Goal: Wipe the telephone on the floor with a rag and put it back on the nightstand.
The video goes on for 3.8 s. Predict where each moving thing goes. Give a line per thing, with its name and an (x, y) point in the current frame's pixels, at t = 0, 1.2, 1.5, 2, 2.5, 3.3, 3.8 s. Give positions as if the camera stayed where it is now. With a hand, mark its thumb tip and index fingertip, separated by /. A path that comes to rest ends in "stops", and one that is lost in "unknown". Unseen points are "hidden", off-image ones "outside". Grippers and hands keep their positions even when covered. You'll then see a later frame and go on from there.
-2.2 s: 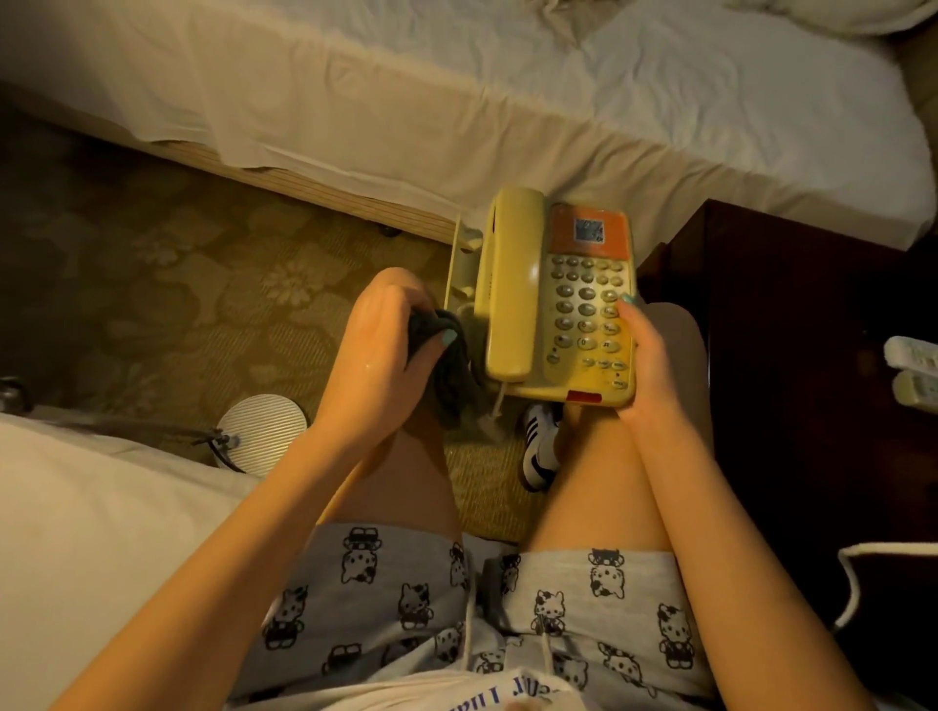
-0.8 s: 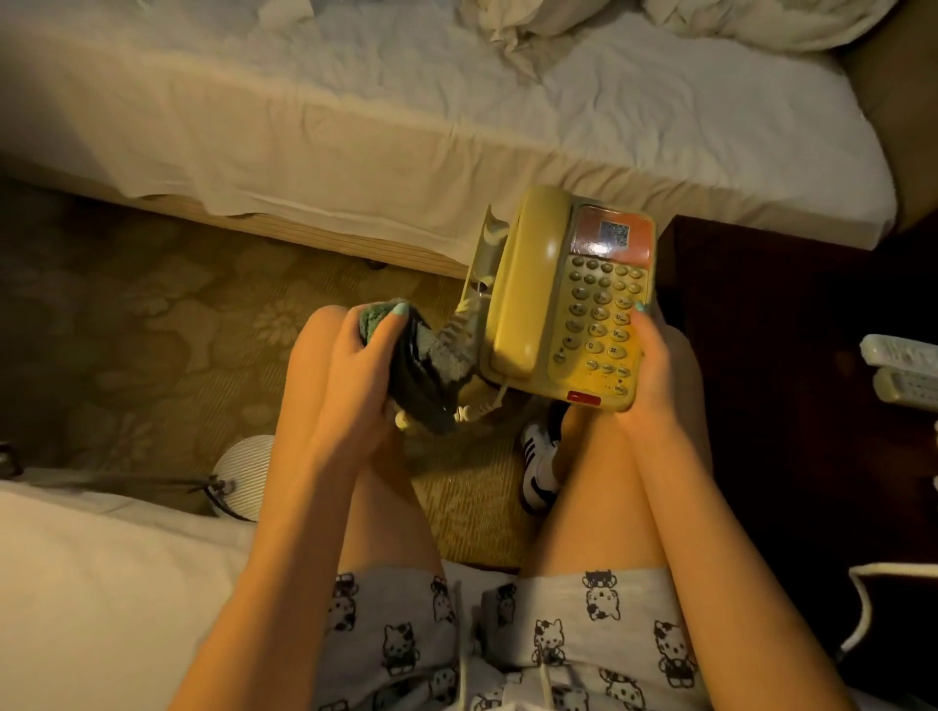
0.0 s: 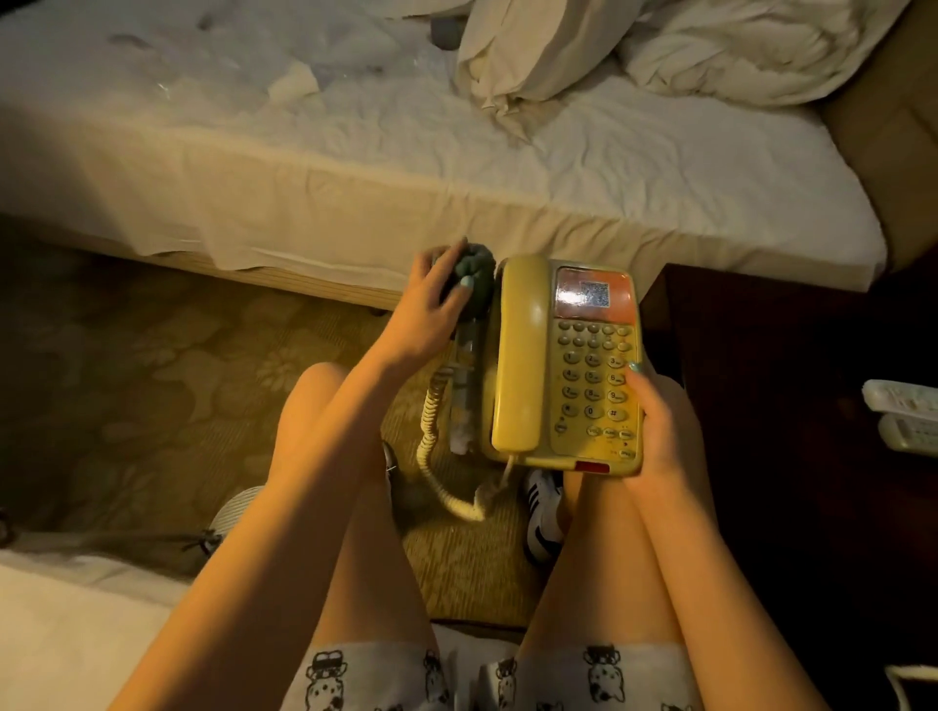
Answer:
yellow corded telephone: (563, 367) (550, 376) (553, 378) (544, 389) (546, 391) (547, 365) (543, 366)
dark green rag: (475, 281) (453, 324) (446, 325) (443, 349) (441, 378) (455, 352) (422, 312)
left hand: (471, 282)/(465, 247) (451, 302)/(457, 278) (446, 347)/(458, 331) (450, 336)/(459, 337) (457, 356)/(455, 368) (450, 344)/(455, 344) (379, 259)/(388, 265)
right hand: (622, 373)/(605, 356) (612, 376)/(581, 362) (615, 377)/(591, 357) (597, 385)/(580, 368) (595, 382)/(583, 372) (602, 371)/(591, 353) (595, 369)/(593, 347)

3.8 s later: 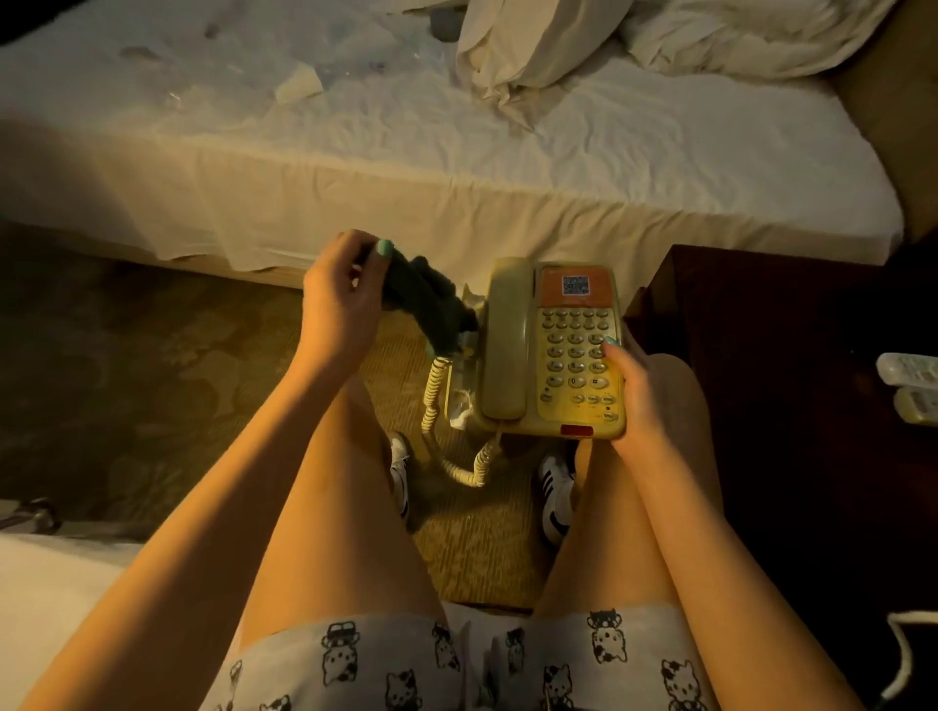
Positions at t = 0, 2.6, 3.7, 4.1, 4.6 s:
yellow corded telephone: (548, 349) (642, 263) (601, 261) (612, 260) (601, 258)
dark green rag: (425, 298) (499, 252) (518, 264) (522, 264) (514, 267)
left hand: (382, 248)/(391, 254) (498, 207)/(499, 215) (515, 270)/(524, 272) (527, 267)/(534, 261) (526, 270)/(514, 286)
right hand: (599, 350)/(598, 329) (685, 263)/(702, 248) (646, 258)/(652, 249) (651, 265)/(655, 253) (640, 256)/(644, 249)

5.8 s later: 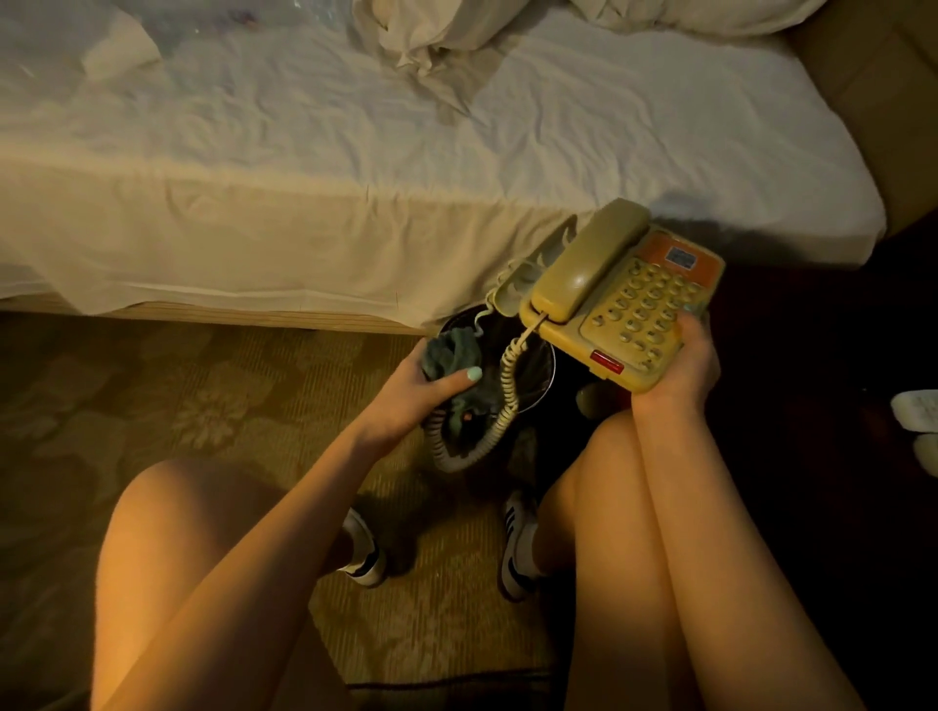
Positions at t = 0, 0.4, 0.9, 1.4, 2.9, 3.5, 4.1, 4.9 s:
yellow corded telephone: (620, 298) (617, 297) (596, 289) (585, 293) (578, 318) outside (937, 644) (903, 675)
dark green rag: (454, 369) (433, 371) (473, 358) (501, 393) (404, 303) (846, 339) outside (907, 536)
left hand: (479, 379)/(465, 348) (443, 381)/(428, 354) (480, 361)/(473, 332) (525, 359)/(510, 336) (389, 264)/(401, 268) (889, 376)/(878, 387) outside (914, 552)/(918, 548)
right hand: (674, 312)/(677, 297) (672, 310)/(682, 291) (653, 307)/(653, 291) (641, 307)/(639, 294) (674, 339)/(680, 297) outside outside outside

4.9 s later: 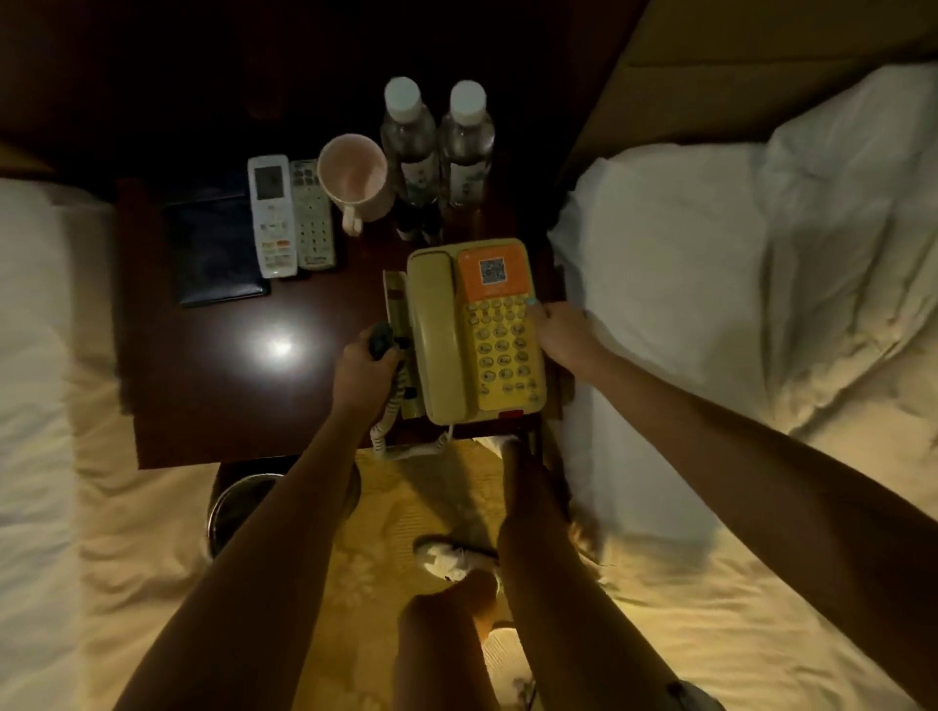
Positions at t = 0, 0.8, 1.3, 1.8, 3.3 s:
yellow corded telephone: (472, 333) (470, 311) stops
dark green rag: (383, 342) (345, 382) (377, 480) (351, 464) (156, 426)
left hand: (392, 349)/(391, 326) (347, 388)/(339, 369) (384, 459)/(371, 448) (363, 449)/(357, 438) (132, 418)/(141, 411)
right hand: (530, 297)/(525, 336) (471, 321)/(475, 303) (424, 446)/(437, 457) (404, 433)/(406, 432) (163, 422)/(162, 398)

